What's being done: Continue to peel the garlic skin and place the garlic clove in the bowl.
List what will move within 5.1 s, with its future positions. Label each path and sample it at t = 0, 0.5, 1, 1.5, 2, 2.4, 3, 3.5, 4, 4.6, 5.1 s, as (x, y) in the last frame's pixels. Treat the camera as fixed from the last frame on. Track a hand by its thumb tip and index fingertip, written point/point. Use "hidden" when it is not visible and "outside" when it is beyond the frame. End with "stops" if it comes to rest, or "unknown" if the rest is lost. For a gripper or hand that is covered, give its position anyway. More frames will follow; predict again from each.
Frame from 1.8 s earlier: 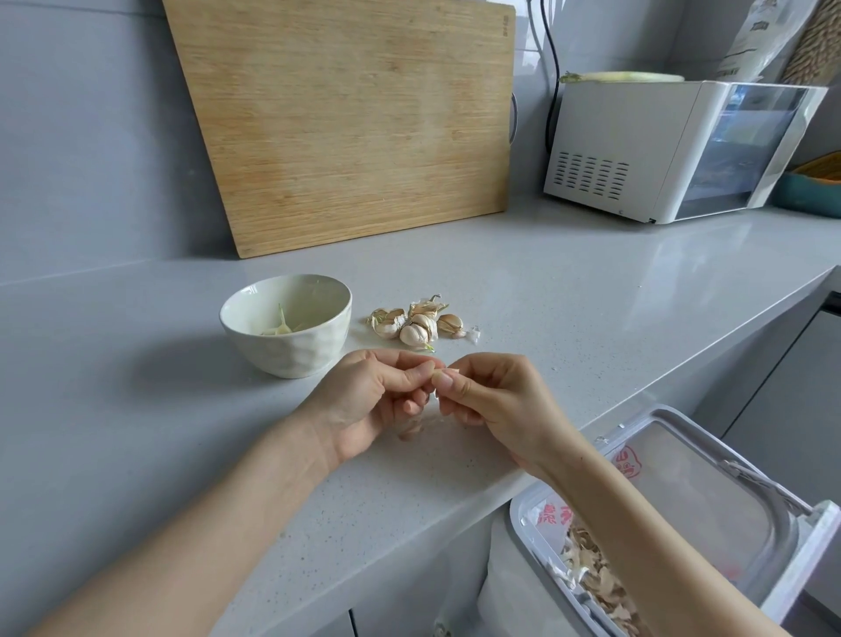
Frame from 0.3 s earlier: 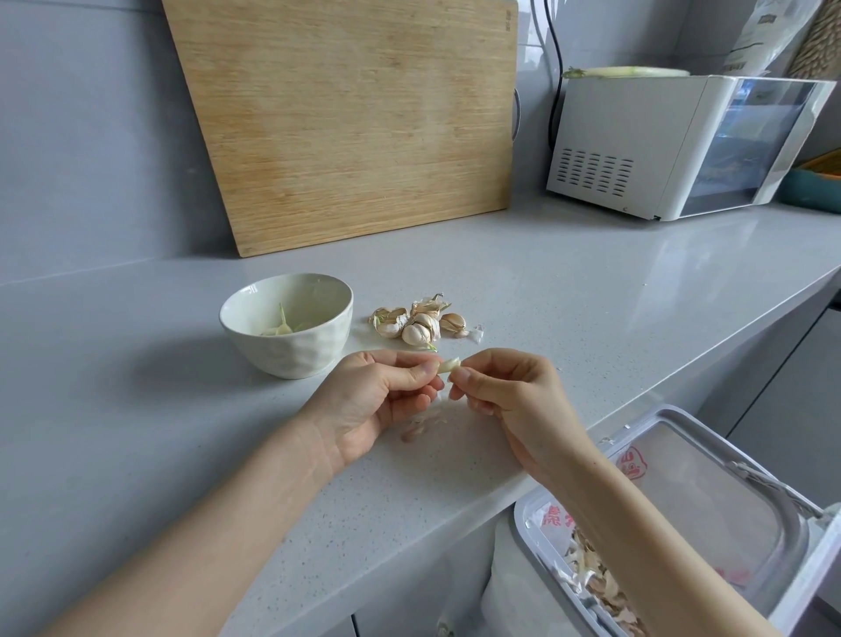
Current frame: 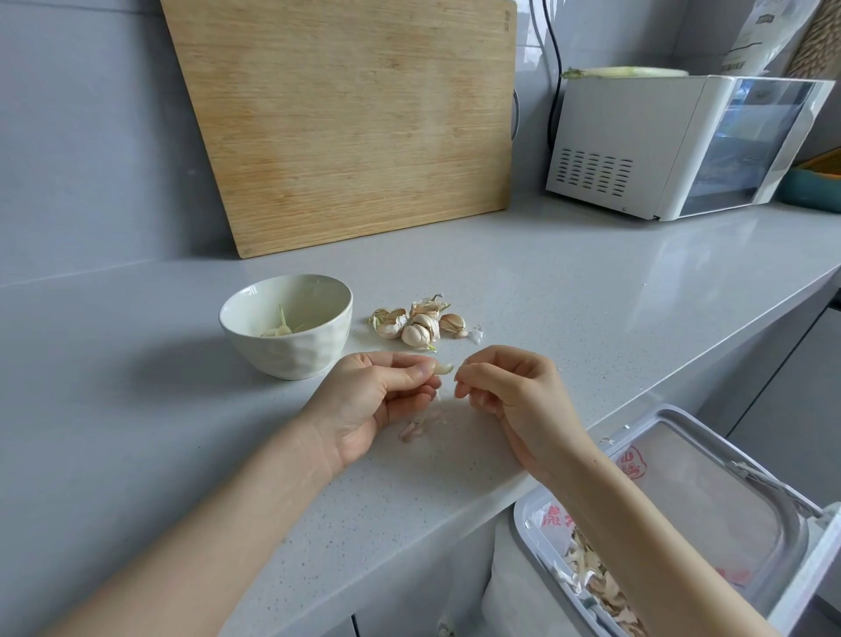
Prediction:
small pale garlic clove: (442, 369) (422, 353) (427, 352) (433, 346) (319, 288) hidden hidden hidden hidden hidden hidden
plump garlic clove: (453, 323) (453, 323) (453, 323) (453, 323) (453, 323) (449, 332) (451, 340) (453, 329) (455, 317) (454, 346) (423, 338)
left hand: (434, 371)/(445, 368) (415, 334)/(425, 350) (425, 338)/(426, 360) (421, 340)/(427, 339) (323, 270)/(317, 283) (320, 273)/(323, 286) (430, 325)/(424, 348) (442, 319)/(440, 351) (426, 327)/(440, 332) (417, 362)/(422, 360) (423, 328)/(426, 340)
right hand: (459, 379)/(460, 387) (456, 382)/(443, 359) (431, 355)/(441, 378) (454, 353)/(460, 360) (466, 320)/(471, 306) (454, 322)/(462, 329) (444, 333)/(449, 342) (440, 322)/(423, 323) (459, 321)/(448, 327) (462, 341)/(453, 352) (429, 320)/(432, 353)

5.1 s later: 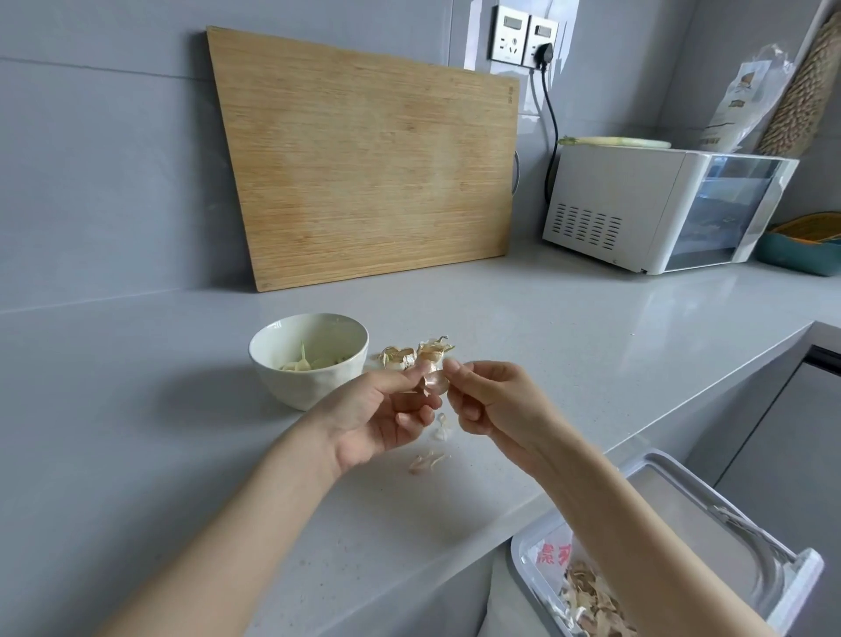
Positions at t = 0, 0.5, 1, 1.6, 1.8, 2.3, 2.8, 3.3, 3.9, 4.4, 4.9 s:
plump garlic clove: (438, 381) (429, 381) (423, 387) (431, 385) (428, 390) (427, 397) (429, 395) (445, 390) (432, 381) (439, 379) (441, 379)
left hand: (435, 370)/(437, 381) (434, 373)/(438, 380) (430, 377)/(429, 382) (430, 385)/(454, 398) (429, 393)/(456, 403) (436, 399)/(443, 406) (437, 376)/(434, 397) (450, 386)/(453, 388) (431, 387)/(433, 367) (447, 390)/(449, 365) (453, 384)/(449, 370)
right hand: (440, 363)/(441, 392) (435, 380)/(430, 399) (441, 378)/(454, 409) (468, 364)/(475, 387) (464, 393)/(492, 421) (439, 386)/(439, 402) (438, 388)/(449, 403) (455, 369)/(448, 387) (473, 403)/(476, 409) (439, 382)/(439, 398) (452, 379)/(448, 383)

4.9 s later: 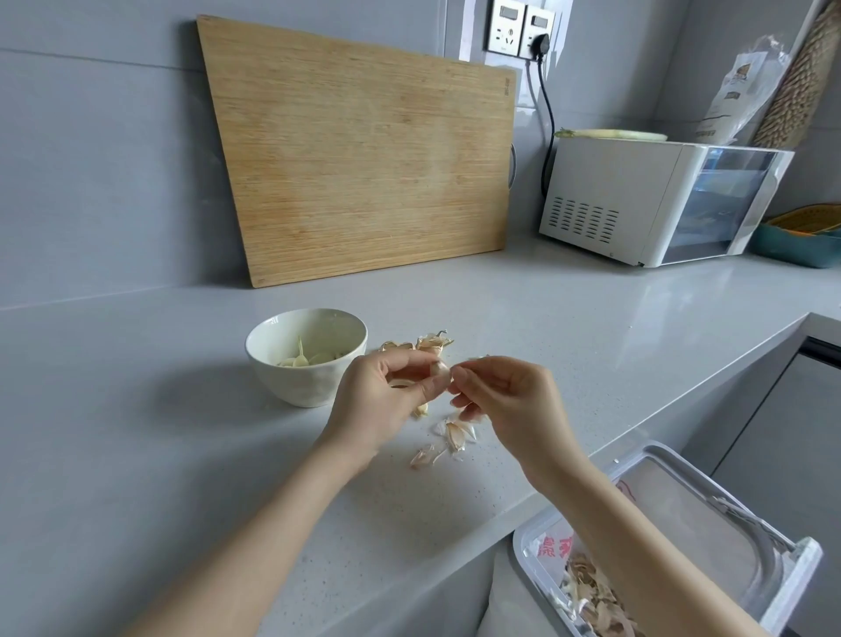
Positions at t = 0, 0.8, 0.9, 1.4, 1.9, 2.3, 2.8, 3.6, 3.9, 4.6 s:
plump garlic clove: (443, 373) (440, 384) (434, 375) (441, 375) (439, 383) (432, 361) (443, 363) (460, 371) (407, 332) (309, 359)
yellowish garlic clove: (420, 411) (420, 411) (420, 411) (420, 411) (420, 411) (420, 411) (420, 411) (420, 411) (420, 411) (432, 387)
left hand: (454, 378)/(450, 364) (440, 386)/(443, 381) (440, 376)/(440, 369) (442, 381)/(448, 366) (439, 384)/(449, 368) (437, 366)/(429, 351) (442, 360)/(441, 348) (452, 356)/(460, 359) (398, 317)/(400, 321) (413, 356)/(417, 379)
right hand: (453, 373)/(449, 378) (465, 382)/(466, 397) (476, 378)/(472, 394) (453, 372)/(443, 375) (458, 380)/(459, 395) (474, 376)/(471, 393) (435, 379)/(435, 367) (468, 373)/(443, 372) (460, 361)/(452, 385) (429, 373)/(429, 402)

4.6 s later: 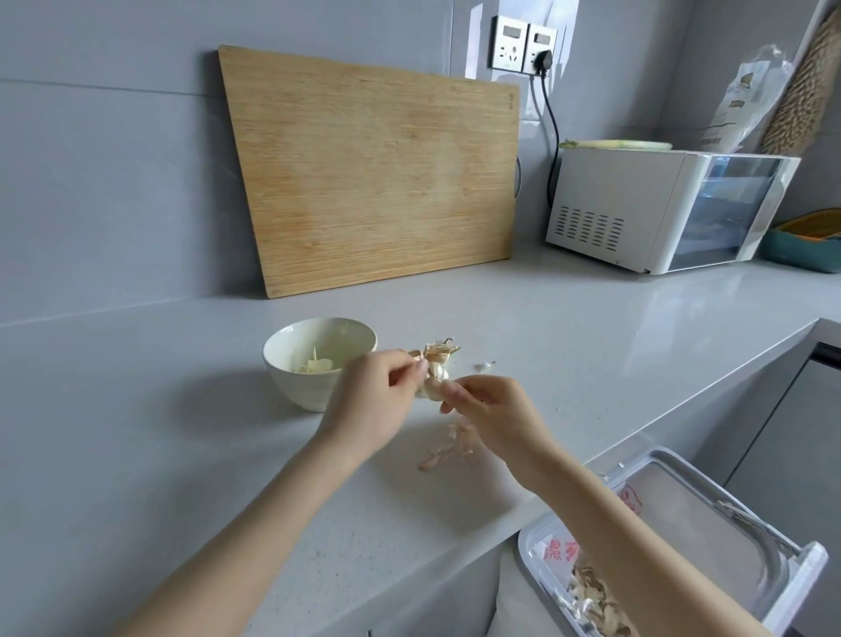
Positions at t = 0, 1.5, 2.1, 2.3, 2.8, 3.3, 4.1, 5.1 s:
yellowish garlic clove: (438, 390) (451, 388) (458, 403) (454, 403) (450, 406) (457, 423) (445, 399) (451, 400)
left hand: (420, 362)/(424, 384) (440, 392)/(445, 376) (454, 409)/(448, 388) (449, 401)/(438, 389) (447, 399)/(438, 389) (453, 414)/(447, 397) (435, 395)/(421, 385) (443, 395)/(433, 386)
right hand: (436, 378)/(435, 406) (458, 387)/(449, 399) (474, 391)/(461, 402) (467, 390)/(456, 396) (465, 398)/(466, 413) (474, 389)/(472, 400) (460, 394)/(451, 406) (477, 401)/(455, 409)

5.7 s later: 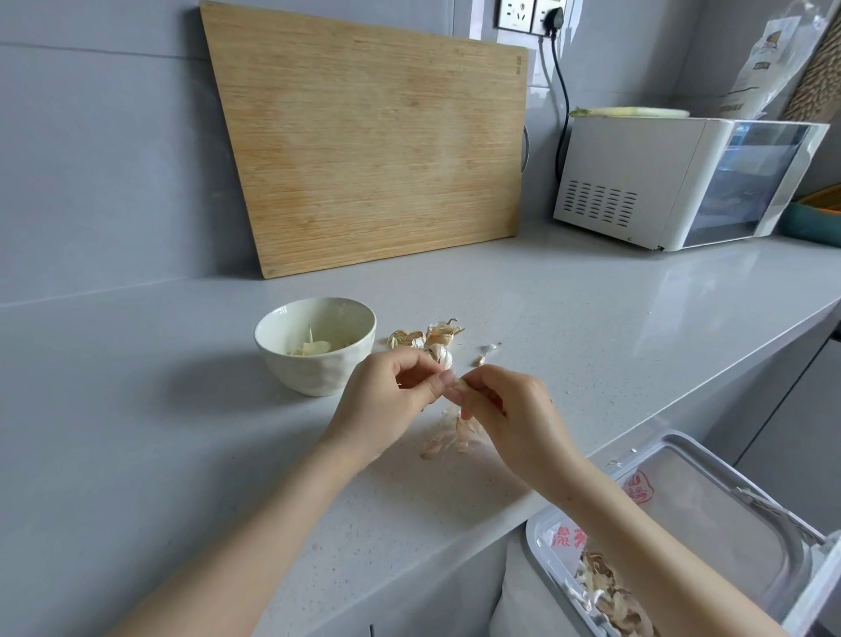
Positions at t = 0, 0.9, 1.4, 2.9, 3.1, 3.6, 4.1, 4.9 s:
yellowish garlic clove: (448, 382) (443, 389) (447, 375) (459, 401) (463, 413) (459, 383) (456, 395) (460, 381)
left hand: (454, 370)/(457, 385) (425, 350)/(435, 386) (445, 360)/(452, 376) (459, 391)/(459, 390) (463, 408)/(465, 406) (448, 384)/(450, 375) (450, 381)/(455, 387) (434, 369)/(427, 382)
right hand: (445, 382)/(462, 408) (438, 399)/(440, 392) (450, 384)/(449, 393) (478, 375)/(472, 391) (482, 372)/(481, 389) (467, 390)/(457, 399) (463, 378)/(454, 403) (460, 387)/(454, 379)

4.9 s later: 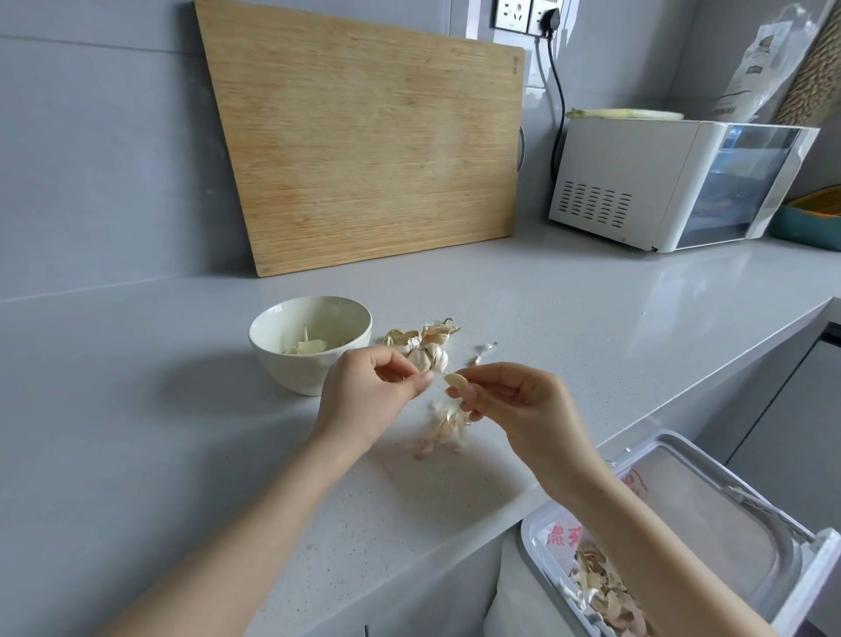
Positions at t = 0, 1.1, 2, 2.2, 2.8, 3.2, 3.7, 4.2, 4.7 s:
partial white garlic bulb: (428, 357) (426, 357) (439, 385) (437, 386) (416, 371) (432, 366) (427, 368) (422, 371) (422, 373)
left hand: (431, 369)/(423, 381) (330, 296)/(334, 290) (443, 367)/(444, 391) (438, 371)/(445, 393) (420, 351)/(421, 362) (440, 363)/(445, 353) (427, 354)/(427, 353) (424, 369)/(423, 365) (419, 367)/(424, 364)
right hand: (457, 387)/(450, 379) (421, 357)/(421, 348) (433, 390)/(443, 373) (433, 391)/(442, 372) (452, 358)/(450, 353) (443, 355)/(432, 360) (432, 365)/(433, 365) (441, 371)/(431, 385) (435, 372)/(429, 385)

